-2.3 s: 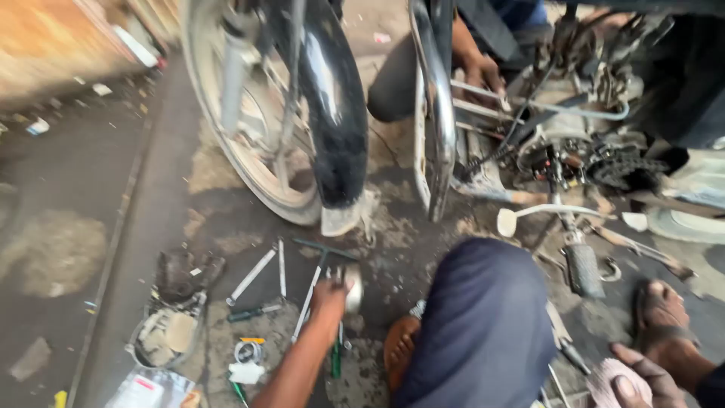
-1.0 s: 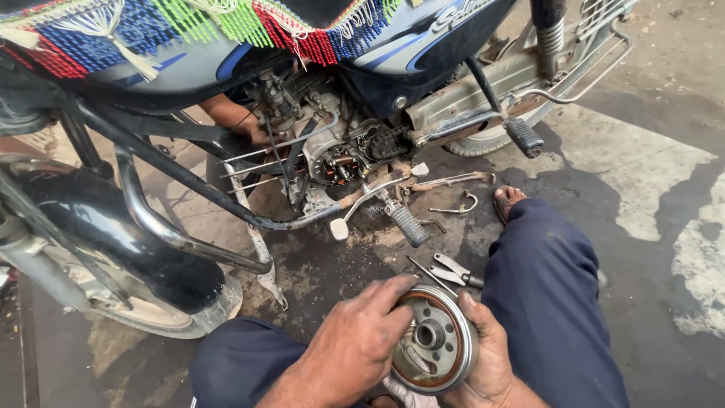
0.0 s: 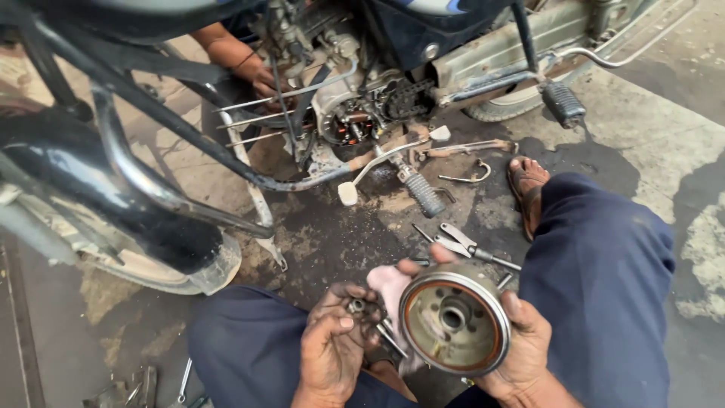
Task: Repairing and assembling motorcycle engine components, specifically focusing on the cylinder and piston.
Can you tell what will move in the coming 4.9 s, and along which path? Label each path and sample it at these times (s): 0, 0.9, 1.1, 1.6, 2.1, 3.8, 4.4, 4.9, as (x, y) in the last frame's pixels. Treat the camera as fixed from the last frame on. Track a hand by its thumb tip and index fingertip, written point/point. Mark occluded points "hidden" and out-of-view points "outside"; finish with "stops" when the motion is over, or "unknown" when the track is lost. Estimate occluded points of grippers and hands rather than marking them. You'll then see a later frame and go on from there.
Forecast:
round metal flywheel rotor: (454, 321) (384, 347) (386, 347) (408, 330) (368, 309) (429, 279) (386, 288) (363, 209)
pink cloth rag: (390, 294) (487, 269) (419, 283) (452, 281) (508, 279) stops
left hand: (344, 315)/(357, 293) (317, 319)/(388, 304) (329, 322)/(387, 307) (346, 316)/(389, 291) (306, 304)/(340, 275) unknown
right hand: (512, 287)/(432, 250) (443, 256)/(439, 269) (404, 353)/(383, 325) (427, 363)/(401, 347) (437, 262)/(419, 248) (465, 277)/(427, 229) (407, 343)/(434, 220) (354, 244)/(376, 171)

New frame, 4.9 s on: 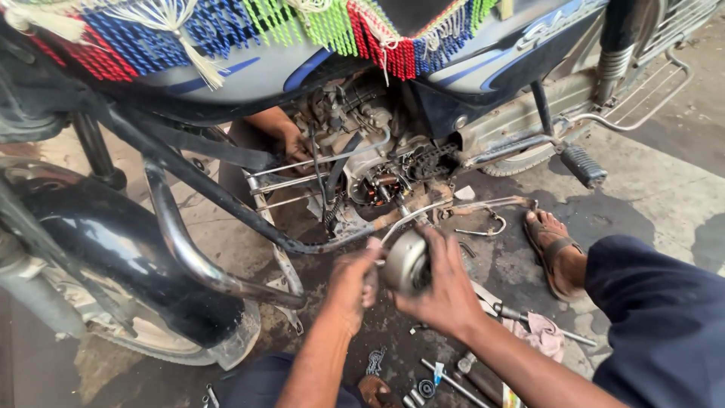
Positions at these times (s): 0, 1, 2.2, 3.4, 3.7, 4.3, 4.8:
round metal flywheel rotor: (407, 262) (388, 200) (381, 189) stops
small metal nut: hidden hidden hidden (371, 253) (373, 249) (390, 202) (389, 200)
left hand: (380, 249)/(392, 264) (354, 235)/(359, 241) (358, 241)/(355, 234) (370, 240)/(375, 229) (366, 234)/(381, 234) (359, 226)/(371, 225) (357, 223)/(370, 224)
right hand: (400, 299)/(422, 224) (367, 221)/(403, 177) (368, 217)/(408, 164) (378, 258)/(381, 249) (381, 255)/(381, 241) (396, 207)/(396, 201) (397, 202)/(398, 199)

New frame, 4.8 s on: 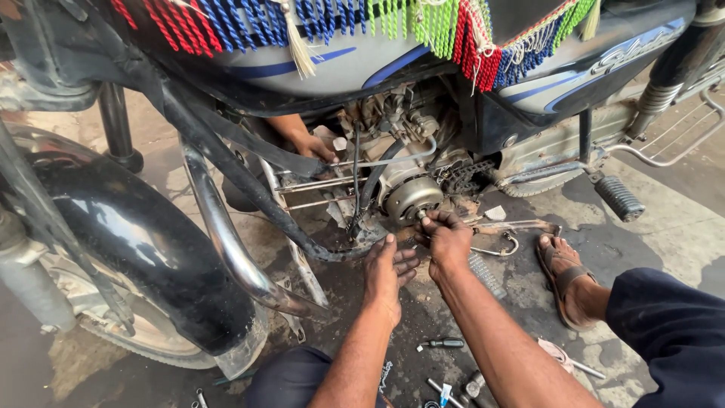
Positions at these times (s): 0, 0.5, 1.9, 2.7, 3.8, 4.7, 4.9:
pink cloth rag: (555, 354) (555, 354) (555, 354) (518, 370) (483, 376) stops
small metal nut: (421, 214) (421, 214) hidden hidden (408, 224) hidden hidden
short steel socket: hidden hidden hidden (487, 371) (420, 254) (404, 222) (409, 222)
left hand: (390, 235)/(398, 236) (388, 234)/(397, 235) (410, 241)/(419, 215) (402, 227)/(412, 225) (380, 233)/(378, 231) (388, 209)/(389, 222) (390, 208)/(390, 223)
right hand: (426, 217)/(428, 214) (419, 214)/(426, 214) (456, 342)/(450, 347) (498, 356)/(509, 364) (421, 259)/(416, 251) (425, 214)/(410, 224) (429, 220)/(413, 223)

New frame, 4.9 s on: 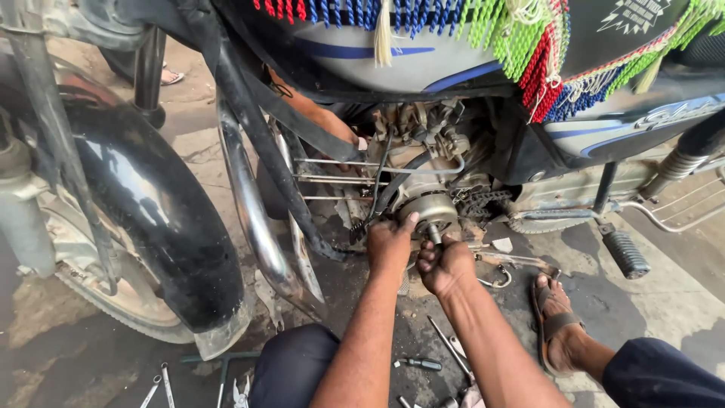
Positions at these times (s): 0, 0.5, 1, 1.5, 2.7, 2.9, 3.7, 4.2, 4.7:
short steel socket: (434, 233) (430, 233) (438, 233) (449, 238) (449, 238) (449, 238) (442, 235) stops
steel socket extension bar: outside outside outside outside (453, 272) (455, 273) (443, 262) (450, 269) (452, 259)
left hand: (415, 215)/(410, 230) (413, 214)/(408, 226) (413, 213)/(408, 229) (398, 233)/(389, 250) (425, 221)/(411, 226) (427, 217)/(422, 223) (424, 214)/(412, 225) (447, 238)/(433, 232) (431, 213)/(416, 228)
right hand: (446, 237)/(430, 236) (441, 230)/(428, 232) (453, 225)/(427, 234) outside (452, 285)/(453, 274) (454, 277)/(457, 264) (446, 255)/(439, 263) (453, 274)/(457, 265) (455, 265)/(449, 258)

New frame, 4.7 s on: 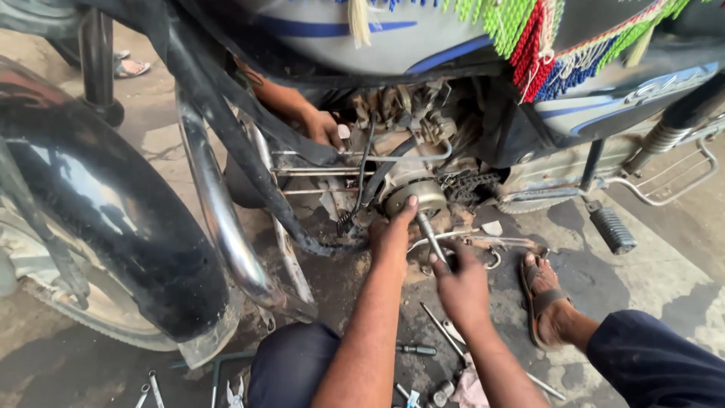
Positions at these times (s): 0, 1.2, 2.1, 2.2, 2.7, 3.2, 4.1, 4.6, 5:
pink cloth rag: (469, 389) (469, 389) (469, 389) (469, 389) (469, 389) (469, 389) outside hidden hidden
steel socket extension bar: (436, 248) (434, 260) (436, 263) (436, 254) (432, 250) (434, 266) (427, 260) stops
left hand: (413, 203)/(399, 218) (404, 203)/(406, 216) (404, 202)/(406, 219) (405, 202)/(406, 218) (409, 207)/(407, 224) (404, 203)/(405, 215) (351, 250)/(359, 249) (404, 333)/(383, 293) (423, 339)/(401, 306)
right hand: (440, 254)/(434, 248) (440, 274)/(446, 267) (461, 271)/(443, 273) (461, 271)/(446, 274) (439, 256)/(439, 263) (445, 253)/(425, 269) (413, 407)/(414, 400) (424, 379)/(425, 373) (508, 281)/(504, 282)

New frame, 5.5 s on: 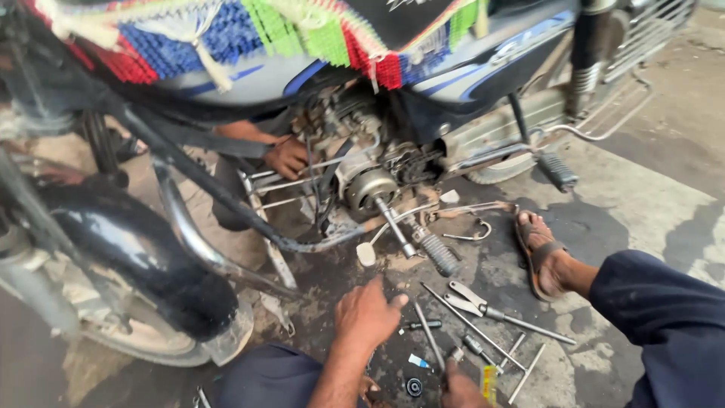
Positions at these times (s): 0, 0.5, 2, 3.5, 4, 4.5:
steel socket extension bar: (400, 236) (400, 236) (410, 252) (406, 246) (425, 309) (481, 335)
long steel sliding T-handle bar: (433, 340) (448, 274) (433, 255) (453, 253) (463, 296) (484, 295)
left hand: (406, 298)/(379, 280) (381, 303)/(372, 299) (386, 221)/(410, 189) unknown
right hand: (518, 221)/(521, 216) (421, 285)/(434, 265) (415, 257)/(405, 248) (415, 255)/(411, 241) (441, 295)/(437, 301) (475, 311)/(474, 322)

